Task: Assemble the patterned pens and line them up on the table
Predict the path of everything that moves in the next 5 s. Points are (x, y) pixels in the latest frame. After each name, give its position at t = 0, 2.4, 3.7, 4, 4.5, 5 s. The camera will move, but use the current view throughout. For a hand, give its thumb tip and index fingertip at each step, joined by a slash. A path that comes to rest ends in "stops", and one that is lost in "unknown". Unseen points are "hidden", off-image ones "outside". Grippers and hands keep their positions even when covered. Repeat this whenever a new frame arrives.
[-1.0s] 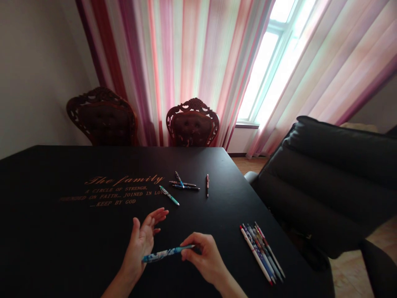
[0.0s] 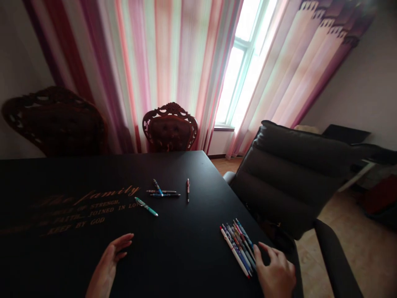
dark patterned pen barrel: (156, 185) (151, 259) (134, 249) (109, 258) stops
blue pen grip section: (161, 193) (170, 250) (191, 229) (176, 245) (169, 254) (167, 264)
thin pen refill: hidden hidden (155, 249) (164, 239) stops
left hand: (114, 245)/(127, 238) (147, 254)/(149, 263) (144, 262)/(146, 259) (164, 274)/(165, 243) (169, 284)/(168, 255) (167, 296)/(166, 268)
right hand: (254, 245)/(257, 245) (172, 249)/(172, 248) (186, 234)/(185, 231) (172, 251)/(171, 251) (167, 264)/(168, 256) (164, 280)/(163, 271)

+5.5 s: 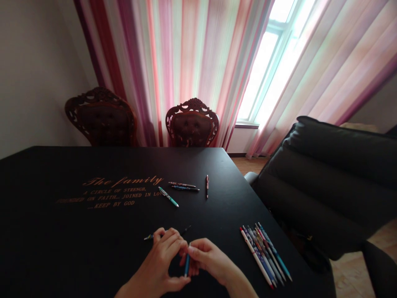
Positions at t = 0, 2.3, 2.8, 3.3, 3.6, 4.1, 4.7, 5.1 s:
blue pen grip section: (187, 264) (175, 271) (171, 244) (176, 252) (175, 252) (176, 255) (182, 247) (181, 259)
right hand: (189, 249)/(183, 257) (190, 269)/(192, 273) (205, 241)/(204, 244) (200, 248)/(199, 249) (200, 249)/(197, 247) (189, 255)/(193, 256) (199, 239)/(202, 250) (193, 247)/(196, 258)

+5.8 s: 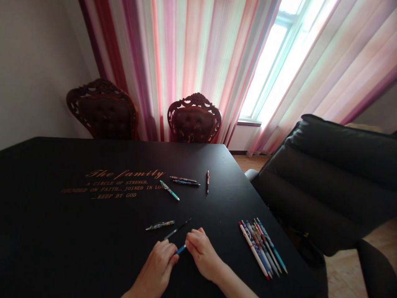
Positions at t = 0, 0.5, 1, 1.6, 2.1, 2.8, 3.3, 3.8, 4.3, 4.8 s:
dark patterned pen barrel: (160, 225) (160, 225) (160, 225) (160, 225) (160, 225) (166, 225) (173, 228) (173, 230) (175, 231) (176, 234)
blue pen grip section: (181, 249) (179, 252) (187, 237) (201, 224) (201, 225) (201, 220) (193, 224) (187, 228) (193, 227) (189, 231)
thin pen refill: (176, 230) (176, 230) (176, 230) (180, 234) (179, 234) (186, 221) (183, 226) hidden hidden hidden
left hand: (177, 255)/(178, 258) (176, 255)/(178, 258) (176, 244)/(177, 239) (168, 236)/(167, 240) (168, 236)/(167, 240) (160, 227)/(164, 226) (169, 229)/(171, 232) (172, 232)/(171, 230) stops
right hand: (186, 240)/(193, 252) (182, 245)/(189, 258) (193, 235)/(193, 236) (206, 223)/(204, 222) (206, 224)/(204, 223) (206, 220)/(204, 219) (198, 224)/(197, 223) (192, 224)/(193, 229) (191, 230)/(191, 230) (194, 226)/(194, 234)

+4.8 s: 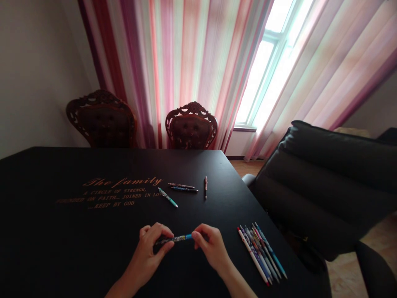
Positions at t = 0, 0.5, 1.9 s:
dark patterned pen barrel: (174, 239) (175, 247) (264, 238)
blue pen grip section: (188, 237) (192, 242) (276, 260)
left hand: (171, 239)/(171, 236) (149, 217)/(170, 215) (157, 228)/(161, 225)
right hand: (193, 232)/(193, 241) (193, 239)/(194, 243) (173, 206)/(173, 202)

